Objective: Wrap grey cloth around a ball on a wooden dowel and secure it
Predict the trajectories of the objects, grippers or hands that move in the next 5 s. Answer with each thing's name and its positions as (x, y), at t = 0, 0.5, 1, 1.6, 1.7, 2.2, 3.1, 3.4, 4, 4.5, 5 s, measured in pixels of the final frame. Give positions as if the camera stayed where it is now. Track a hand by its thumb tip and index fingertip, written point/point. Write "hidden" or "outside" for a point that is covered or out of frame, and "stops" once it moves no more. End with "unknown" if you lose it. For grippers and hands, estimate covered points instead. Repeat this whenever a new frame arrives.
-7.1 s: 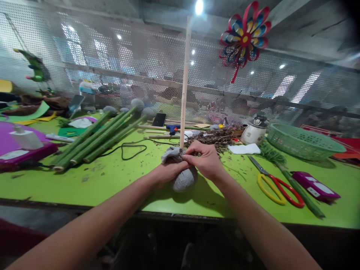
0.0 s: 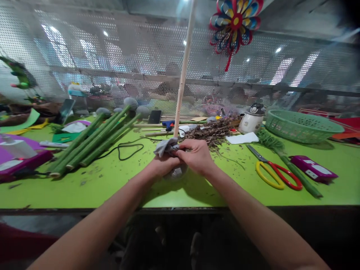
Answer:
wooden dowel with grey cloth-wrapped ball: (170, 147) (162, 147) (161, 146) (172, 144) (172, 144) (177, 148) (174, 150) (173, 152) (172, 151) (174, 151) (185, 145)
right hand: (176, 152)/(174, 154) (173, 159)/(172, 158) (166, 164)/(168, 157) (177, 149)/(178, 152) (177, 149)/(179, 152) (181, 153)/(178, 151) (172, 158)/(169, 152) (174, 168)/(169, 153) (175, 162)/(169, 154) (173, 161)/(170, 160) (180, 143)/(178, 140)

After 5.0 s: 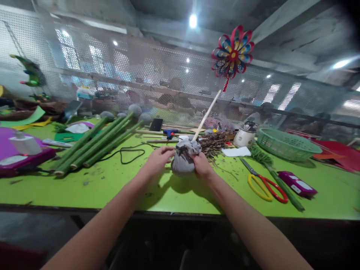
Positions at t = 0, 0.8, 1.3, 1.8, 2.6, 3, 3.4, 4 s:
wooden dowel with grey cloth-wrapped ball: (187, 153) (183, 159) (183, 160) (183, 163) (191, 166) (185, 165) (183, 165) (179, 170)
left hand: (177, 153)/(178, 151) (177, 159)/(178, 158) (178, 162)/(178, 161) (175, 162)/(180, 162) (183, 162)/(185, 164) (164, 167)/(167, 167) (165, 167)/(169, 167) (170, 166)/(173, 171)
right hand: (184, 150)/(181, 148) (178, 161)/(173, 161) (179, 163)/(172, 163) (172, 167)/(171, 160) (171, 166)/(173, 158) (171, 165)/(173, 168) (169, 168)/(167, 163) (169, 169)/(167, 167)

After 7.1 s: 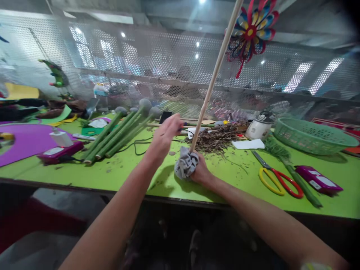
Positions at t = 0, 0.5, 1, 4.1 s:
wooden dowel with grey cloth-wrapped ball: (188, 161) (203, 156) (202, 154) (197, 153)
left hand: (182, 125)/(186, 121) (190, 174)/(191, 154) (203, 173)/(197, 150) unknown
right hand: (186, 151)/(187, 154) (194, 149)/(195, 154) (196, 145)/(200, 149) (187, 153)/(191, 155)

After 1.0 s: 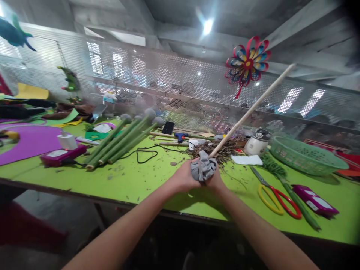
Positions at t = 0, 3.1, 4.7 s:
wooden dowel with grey cloth-wrapped ball: (205, 167) (202, 165) (195, 162)
right hand: (200, 158)/(203, 161) (193, 164)/(196, 167) (210, 162)/(207, 160)

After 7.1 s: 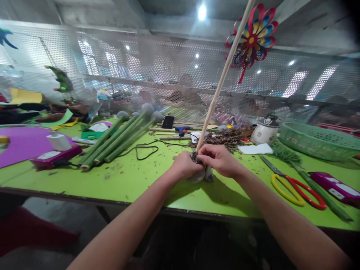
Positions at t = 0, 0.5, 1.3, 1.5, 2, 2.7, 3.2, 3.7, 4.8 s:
right hand: (198, 158)/(200, 162) (202, 160)/(205, 163) (217, 147)/(222, 152) (212, 150)/(209, 148) (202, 156)/(198, 157) (206, 154)/(203, 153) (221, 146)/(219, 148) (199, 163)/(199, 166) (203, 158)/(203, 162)

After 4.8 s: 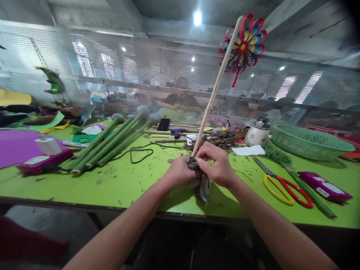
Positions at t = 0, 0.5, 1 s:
right hand: (197, 161)/(196, 165) (201, 163)/(196, 166) (204, 162)/(203, 168)

